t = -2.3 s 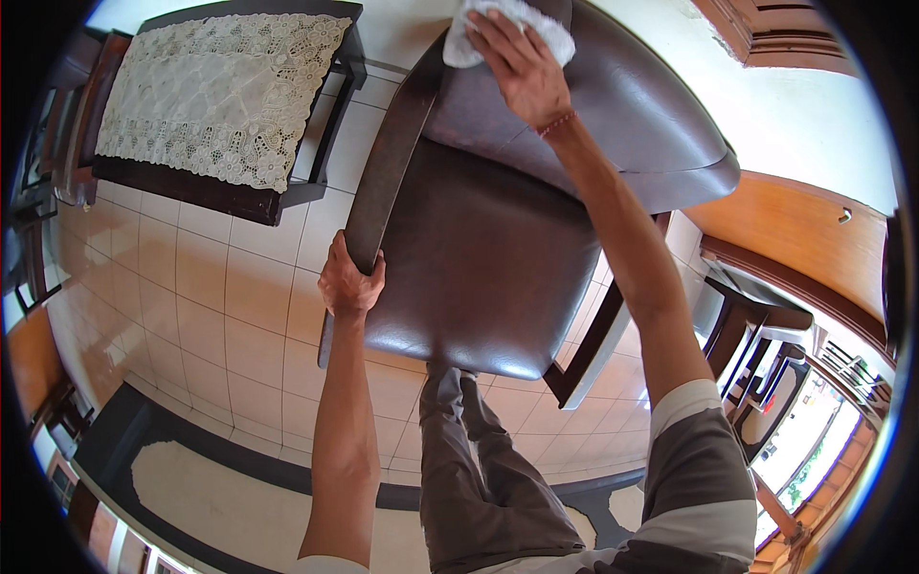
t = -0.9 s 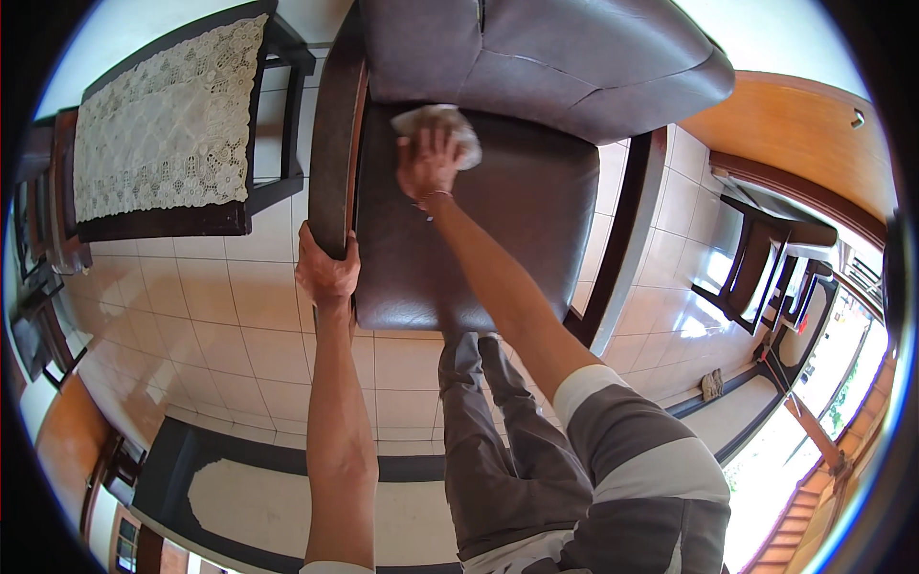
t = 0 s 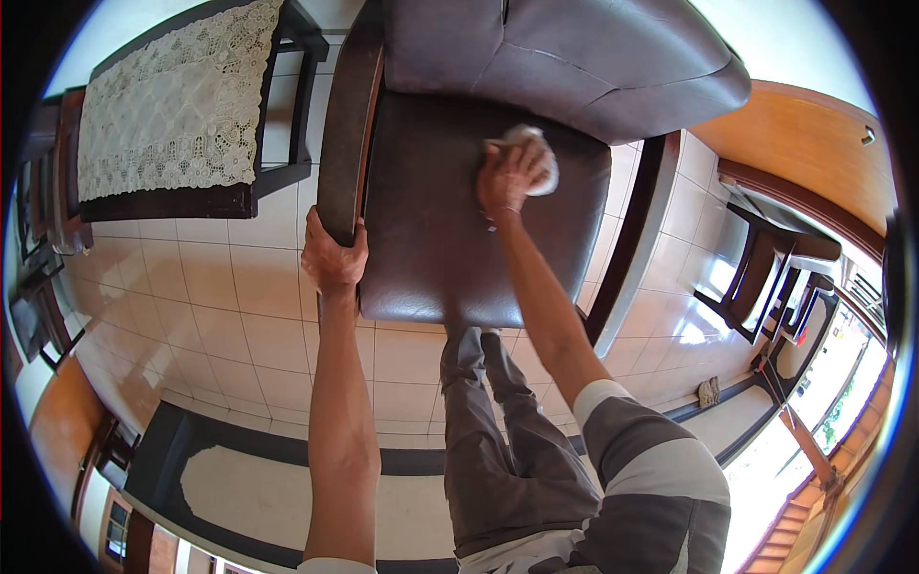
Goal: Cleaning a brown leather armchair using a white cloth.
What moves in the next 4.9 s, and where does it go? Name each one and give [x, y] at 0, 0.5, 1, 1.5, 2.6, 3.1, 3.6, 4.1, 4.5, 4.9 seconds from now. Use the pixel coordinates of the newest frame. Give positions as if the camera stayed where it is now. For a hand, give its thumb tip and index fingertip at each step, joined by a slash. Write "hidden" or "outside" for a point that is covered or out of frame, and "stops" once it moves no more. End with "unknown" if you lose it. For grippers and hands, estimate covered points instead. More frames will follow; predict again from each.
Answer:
white cloth: [528, 158] [460, 146] [533, 209] [407, 197] [428, 236] [525, 280] [397, 272] [566, 288] [387, 270] [520, 277]
right hand: [489, 152]/[514, 146] [444, 176]/[437, 142] [511, 210]/[530, 184] [400, 228]/[382, 202] [416, 271]/[402, 245] [495, 285]/[517, 261] [388, 300]/[375, 276] [540, 298]/[558, 276] [373, 303]/[359, 276] [502, 306]/[501, 280]

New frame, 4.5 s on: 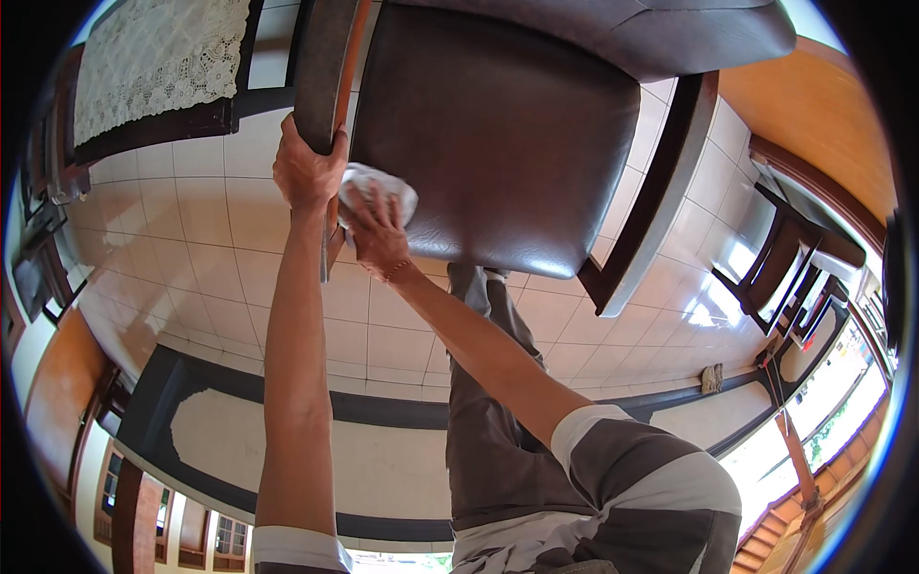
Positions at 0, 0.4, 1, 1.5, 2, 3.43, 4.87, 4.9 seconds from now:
white cloth: [379, 195] [530, 216] [391, 218] [564, 246] [417, 238] [424, 260] outside outside
left hand: [343, 127]/[299, 115] [342, 129]/[301, 116] [342, 127]/[301, 115] [341, 128]/[301, 115] [343, 129]/[301, 117] [340, 124]/[298, 113] [365, 143]/[318, 122] [365, 143]/[319, 122]
right hand: [361, 231]/[347, 201] [507, 246]/[508, 216] [380, 257]/[374, 224] [533, 267]/[551, 242] [390, 275]/[397, 239] [389, 280]/[384, 261] [348, 16]/outside outside

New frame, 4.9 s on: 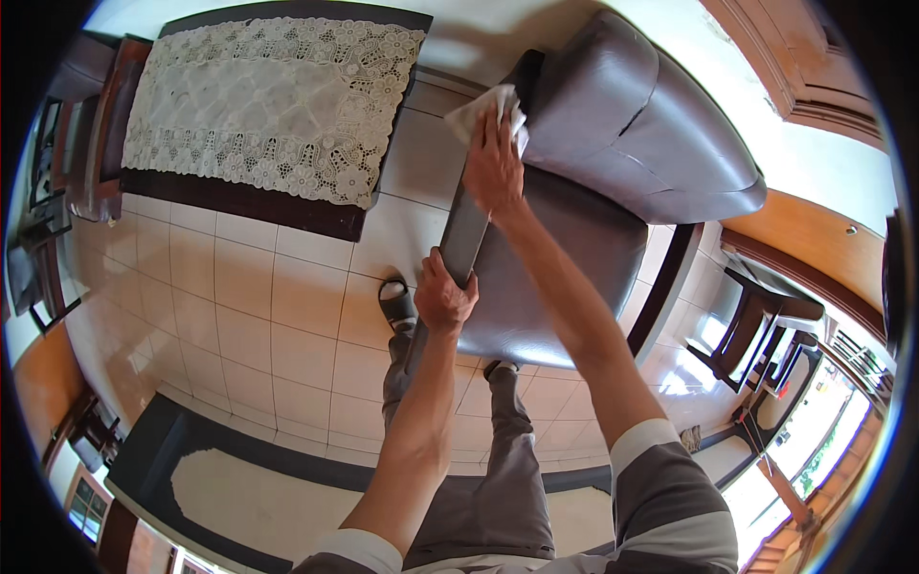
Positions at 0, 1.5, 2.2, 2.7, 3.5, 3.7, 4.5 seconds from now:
white cloth: [487, 119] [473, 372] [516, 192] [380, 407] [413, 347] [428, 297] [511, 62]
left hand: [469, 273]/[435, 249] [379, 357]/[388, 354] [336, 365]/[344, 361] [361, 387]/[399, 376] [417, 347]/[424, 362] [431, 301]/[434, 322] [510, 56]/[517, 81]
right hand: [479, 149]/[486, 113] [468, 383]/[458, 382] [499, 204]/[495, 213] [394, 401]/[391, 401] [500, 193]/[516, 191] [497, 191]/[512, 190] [485, 196]/[506, 200]

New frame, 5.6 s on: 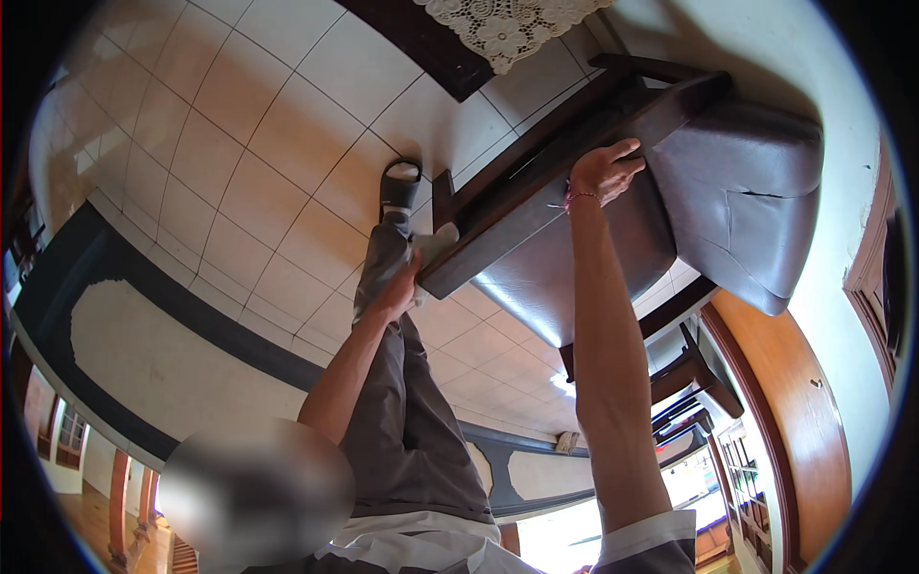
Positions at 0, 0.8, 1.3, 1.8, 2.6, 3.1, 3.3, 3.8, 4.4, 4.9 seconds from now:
white cloth: [435, 247] [444, 188] [472, 186] [598, 85] [593, 99] [458, 206] [459, 202] [534, 126] [700, 76] [629, 61]
left hand: [419, 249]/[435, 258] [451, 191]/[444, 185] [485, 197]/[482, 182] [609, 84]/[595, 92] [575, 117]/[590, 102] [447, 221]/[459, 207] [451, 215]/[447, 217] [535, 129]/[531, 138] [689, 77]/[685, 84] [623, 71]/[628, 61]
right hand: [637, 139]/[627, 154] [646, 148]/[643, 161] [629, 147]/[627, 159] [618, 148]/[620, 162] [615, 143]/[621, 158] [620, 134]/[627, 156] [622, 133]/[630, 155] [614, 142]/[622, 161] [600, 148]/[612, 170] [601, 153]/[617, 176]

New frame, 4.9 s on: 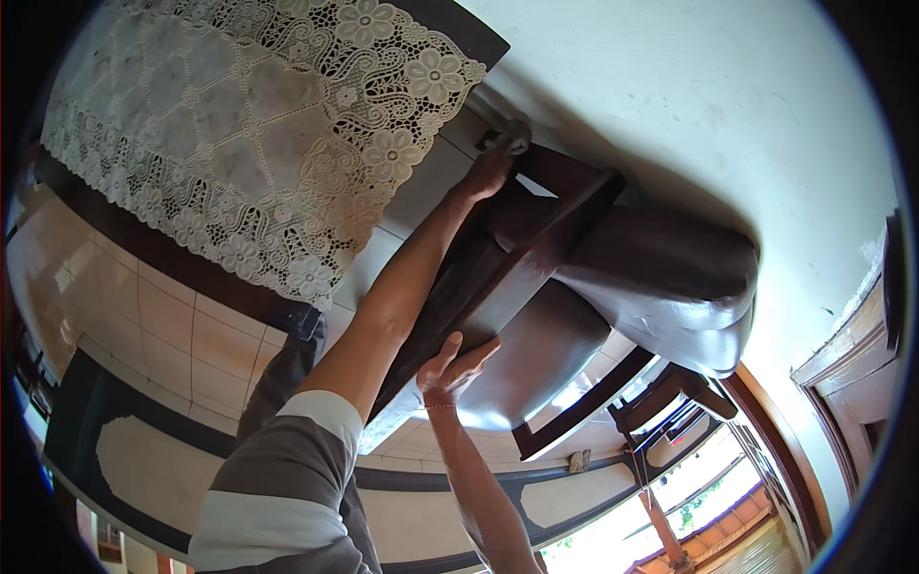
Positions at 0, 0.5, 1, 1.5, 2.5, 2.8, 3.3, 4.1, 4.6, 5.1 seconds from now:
white cloth: [514, 138] [524, 135] [392, 256] [345, 466] [471, 409] [473, 390] [337, 322] [502, 359] [382, 308] [476, 383]
left hand: [508, 155]/[513, 137] [517, 151]/[517, 146] [393, 269]/[402, 264] [338, 471]/[345, 463] [371, 394]/[379, 393] [370, 399]/[381, 396] [375, 389]/[386, 391] [387, 385]/[391, 379] [387, 387]/[390, 377] [395, 413]/[396, 411]
right hand: [456, 331]/[492, 327] [455, 326]/[487, 323] [463, 310]/[485, 304] [384, 479]/[371, 446] [472, 419]/[475, 412] [469, 393]/[481, 389] [345, 348]/[374, 342] [505, 374]/[512, 371] [383, 344]/[388, 335] [476, 406]/[481, 402]

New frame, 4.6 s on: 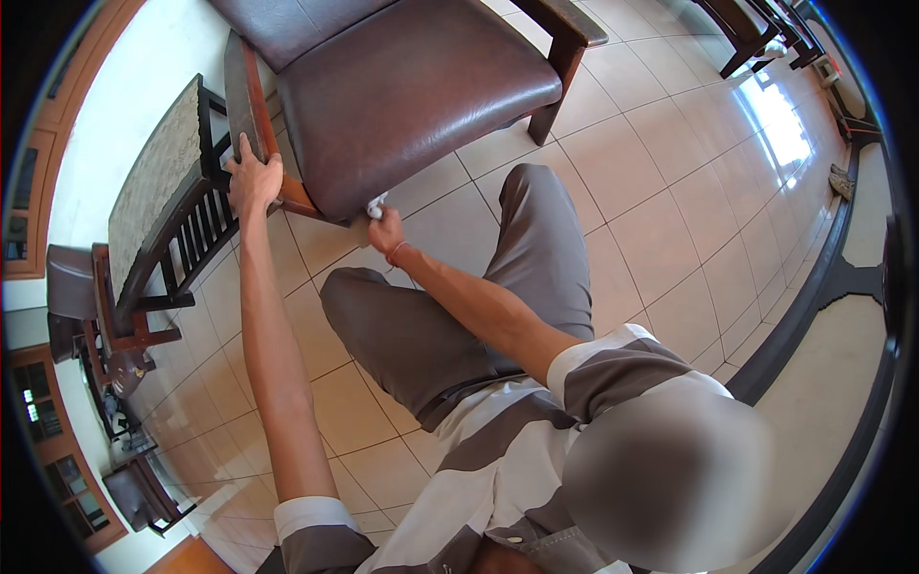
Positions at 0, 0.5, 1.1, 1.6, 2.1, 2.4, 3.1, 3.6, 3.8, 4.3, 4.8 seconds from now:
white cloth: [376, 207] [520, 139] [533, 152] [518, 175] [499, 128] [501, 180] [406, 76] stops
left hand: [272, 156]/[238, 136] [271, 149]/[248, 136] [374, 172]/[399, 169] [359, 158]/[383, 149] [355, 160]/[382, 151] [357, 160]/[382, 151] [358, 161]/[384, 151] stops
right hand: [379, 211]/[373, 200] [531, 136]/[523, 126] [535, 129]/[538, 126] [500, 138]/[512, 116] [490, 96]/[507, 97] [477, 168]/[477, 165] [476, 45]/[474, 46] [498, 105]/[494, 99] [487, 102]/[483, 93] [493, 135]/[492, 111] [441, 144]/[469, 104]

